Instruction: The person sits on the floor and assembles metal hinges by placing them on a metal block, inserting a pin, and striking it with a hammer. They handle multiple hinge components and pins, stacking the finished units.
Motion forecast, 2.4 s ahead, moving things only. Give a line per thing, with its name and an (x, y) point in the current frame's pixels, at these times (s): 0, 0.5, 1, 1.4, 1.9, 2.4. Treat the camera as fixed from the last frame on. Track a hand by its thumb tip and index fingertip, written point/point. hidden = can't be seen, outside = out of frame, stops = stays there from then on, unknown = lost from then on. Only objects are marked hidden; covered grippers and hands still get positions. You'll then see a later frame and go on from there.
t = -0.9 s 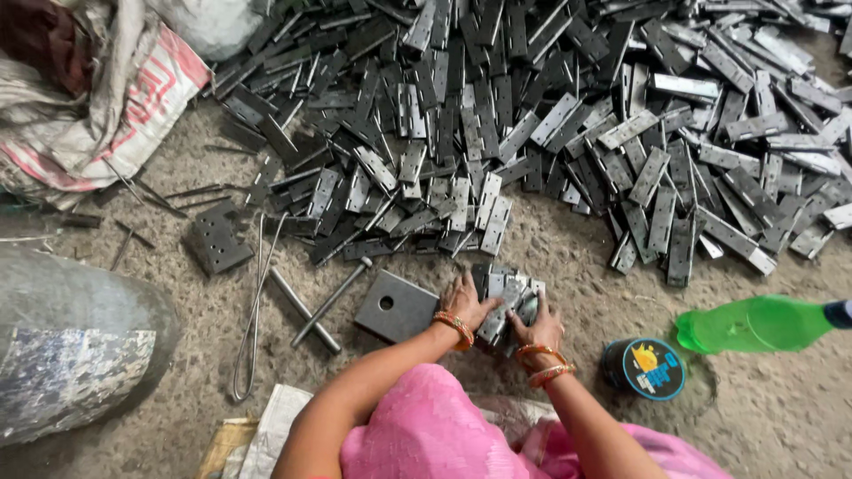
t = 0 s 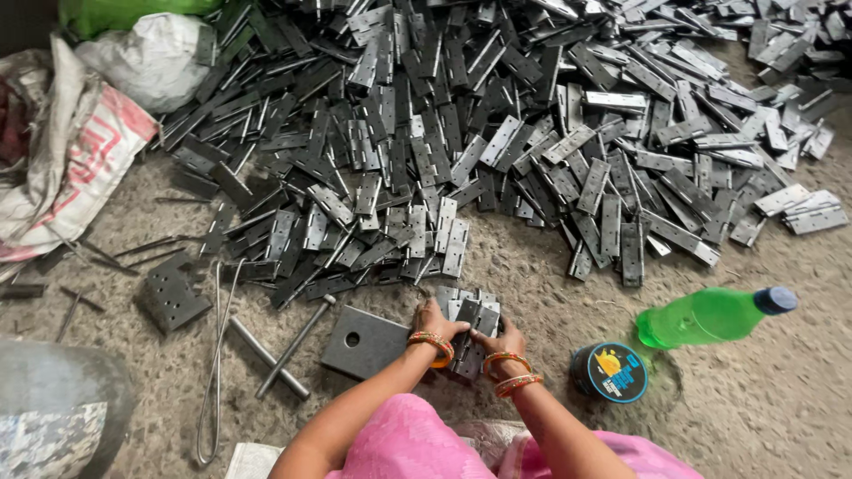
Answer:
stack of metal hinges: (469, 326) (473, 330) (472, 312) (320, 276) outside hidden
left hand: (471, 324)/(431, 294) (483, 341)/(447, 306) (475, 320)/(446, 301) (301, 289)/(290, 280) outside (409, 316)/(405, 310)
right hand: (466, 327)/(494, 309) (477, 318)/(492, 305) (476, 299)/(489, 286) (346, 232)/(347, 218) (369, 261)/(372, 247) (489, 307)/(503, 297)

